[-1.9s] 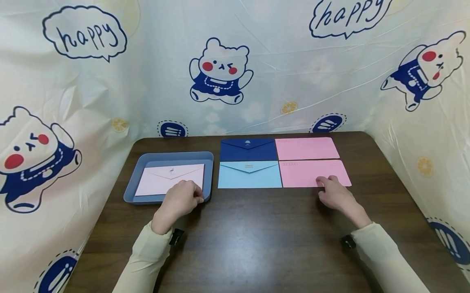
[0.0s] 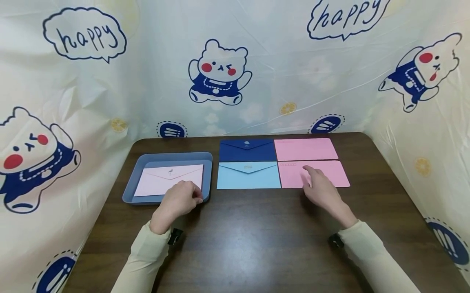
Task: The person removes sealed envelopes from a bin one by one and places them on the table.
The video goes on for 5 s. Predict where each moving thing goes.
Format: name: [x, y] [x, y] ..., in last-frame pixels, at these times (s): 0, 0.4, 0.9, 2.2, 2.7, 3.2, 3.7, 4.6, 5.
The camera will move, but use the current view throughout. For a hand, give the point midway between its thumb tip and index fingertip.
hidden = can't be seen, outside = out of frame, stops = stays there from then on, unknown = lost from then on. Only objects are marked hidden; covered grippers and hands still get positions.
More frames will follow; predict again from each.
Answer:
left hand: [194, 201] [194, 201] [183, 187] [144, 174] [140, 179] [140, 180] [137, 177] [139, 181] [139, 181]
right hand: [297, 173] [286, 169] [270, 162] [210, 171] [196, 176] [188, 181] [189, 179] [188, 176] [186, 180]

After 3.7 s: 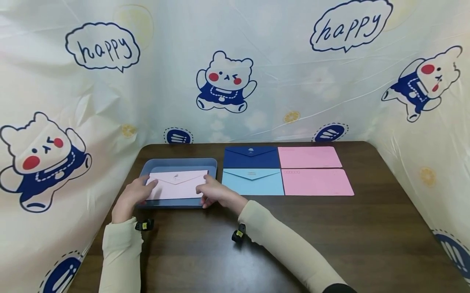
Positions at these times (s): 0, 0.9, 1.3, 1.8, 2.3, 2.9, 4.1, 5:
left hand: [144, 180] [146, 184] [146, 184] [145, 184] [145, 185] [145, 185] [142, 184] [136, 185]

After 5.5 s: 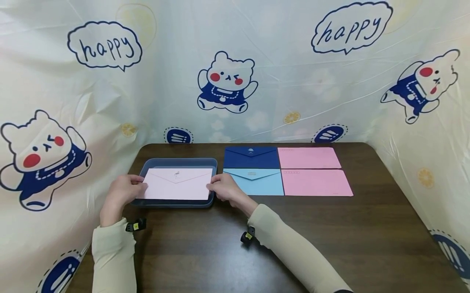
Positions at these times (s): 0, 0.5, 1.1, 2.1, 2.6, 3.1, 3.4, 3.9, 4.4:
pale pink envelope: [175, 184] [181, 186] [187, 187] [201, 184] [213, 183] [223, 185] [228, 186] [235, 188] [239, 190]
left hand: [137, 184] [140, 185] [145, 185] [160, 183] [167, 186] [181, 194] [188, 199] [196, 205] [197, 207]
right hand: [199, 187] [205, 189] [211, 189] [225, 187] [236, 187] [246, 190] [251, 190] [258, 192] [263, 195]

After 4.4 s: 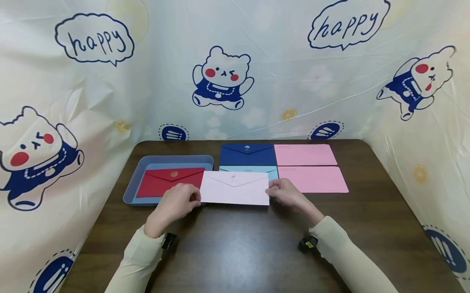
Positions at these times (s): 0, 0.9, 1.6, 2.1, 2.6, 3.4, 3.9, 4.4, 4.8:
pale pink envelope: [235, 188] [243, 191] [247, 198] [248, 201] [249, 203] [249, 207] stops
right hand: [259, 193] [269, 196] [272, 201] [273, 204] [273, 206] [274, 211] [275, 213] stops

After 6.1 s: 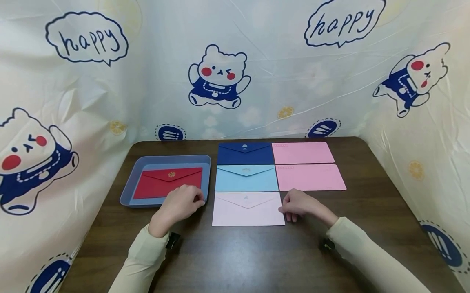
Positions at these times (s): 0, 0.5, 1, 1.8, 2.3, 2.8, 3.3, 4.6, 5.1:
left hand: [197, 205] [197, 205] [197, 205] [197, 204] [197, 204] [195, 199] [174, 182] [140, 178] [136, 183]
right hand: [276, 214] [276, 214] [276, 214] [276, 213] [276, 213] [271, 197] [246, 173] [189, 178] [182, 188]

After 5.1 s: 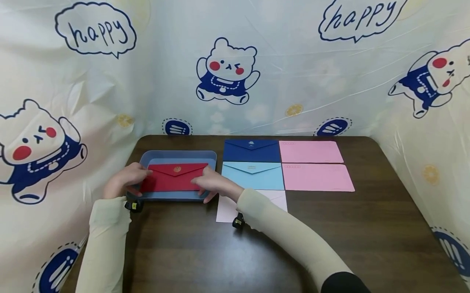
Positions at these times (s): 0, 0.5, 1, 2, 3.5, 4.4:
red envelope: [175, 177] [175, 177] [174, 176] [172, 176] [181, 176] [188, 177]
left hand: [143, 177] [143, 176] [143, 177] [143, 177] [151, 174] [121, 184]
right hand: [188, 184] [187, 183] [188, 175] [190, 179] [201, 179] [210, 181]

